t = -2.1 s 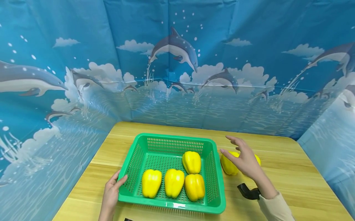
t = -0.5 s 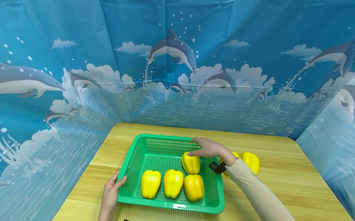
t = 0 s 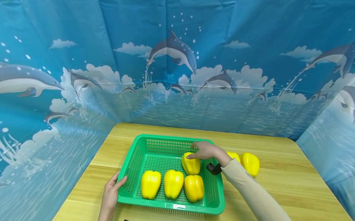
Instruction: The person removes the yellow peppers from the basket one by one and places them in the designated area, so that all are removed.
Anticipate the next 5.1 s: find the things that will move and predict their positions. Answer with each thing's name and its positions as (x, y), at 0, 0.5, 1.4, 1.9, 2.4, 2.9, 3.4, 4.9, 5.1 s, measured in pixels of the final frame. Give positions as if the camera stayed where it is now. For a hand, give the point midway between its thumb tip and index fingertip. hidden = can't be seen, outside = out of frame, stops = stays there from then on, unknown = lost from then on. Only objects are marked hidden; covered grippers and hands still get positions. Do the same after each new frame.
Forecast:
yellow bell pepper: (191, 163) (191, 163) (191, 163) (190, 163) (191, 163) (190, 162) (189, 160) (194, 147) (195, 147)
right hand: (194, 152) (194, 154) (192, 156) (191, 155) (191, 156) (191, 156) (191, 152) (198, 140) (199, 140)

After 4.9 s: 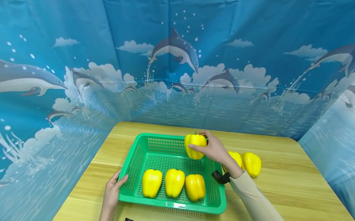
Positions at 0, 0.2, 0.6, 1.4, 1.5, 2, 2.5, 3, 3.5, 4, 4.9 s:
yellow bell pepper: (195, 146) (196, 146) (203, 144) (226, 139) (230, 139) (249, 143) (274, 153) (274, 161) (272, 164) (270, 166) (269, 165)
right hand: (199, 139) (201, 140) (208, 138) (234, 132) (238, 133) (261, 139) (284, 149) (283, 156) (282, 159) stops

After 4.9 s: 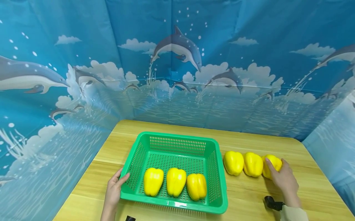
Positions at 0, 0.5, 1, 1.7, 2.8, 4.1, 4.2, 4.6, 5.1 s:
right hand: (283, 159) (284, 161) (280, 155) (245, 143) (171, 167) (152, 177) (151, 176) (152, 175) (152, 173)

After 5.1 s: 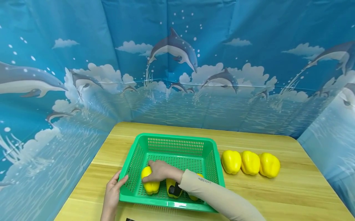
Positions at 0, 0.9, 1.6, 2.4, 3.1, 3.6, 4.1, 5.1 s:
yellow bell pepper: (150, 180) (152, 164) (163, 154) (200, 151) (240, 158) (244, 170) (239, 184) (237, 189)
right hand: (151, 174) (155, 158) (166, 148) (205, 146) (246, 152) (250, 163) (244, 178) (241, 180)

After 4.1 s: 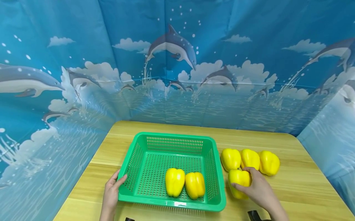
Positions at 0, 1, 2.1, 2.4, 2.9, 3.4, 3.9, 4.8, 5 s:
right hand: (243, 177) (241, 178) (242, 175) (243, 174) (246, 169) (234, 162) (208, 160) (175, 167) (174, 169)

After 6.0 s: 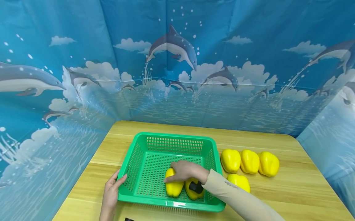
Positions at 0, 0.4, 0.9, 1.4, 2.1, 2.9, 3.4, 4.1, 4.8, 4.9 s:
yellow bell pepper: (175, 182) (175, 182) (174, 183) (175, 183) (173, 182) (173, 180) (172, 175) (173, 167) (182, 161) (183, 161)
right hand: (174, 175) (173, 175) (173, 176) (172, 176) (172, 176) (172, 174) (171, 168) (174, 160) (183, 154) (185, 154)

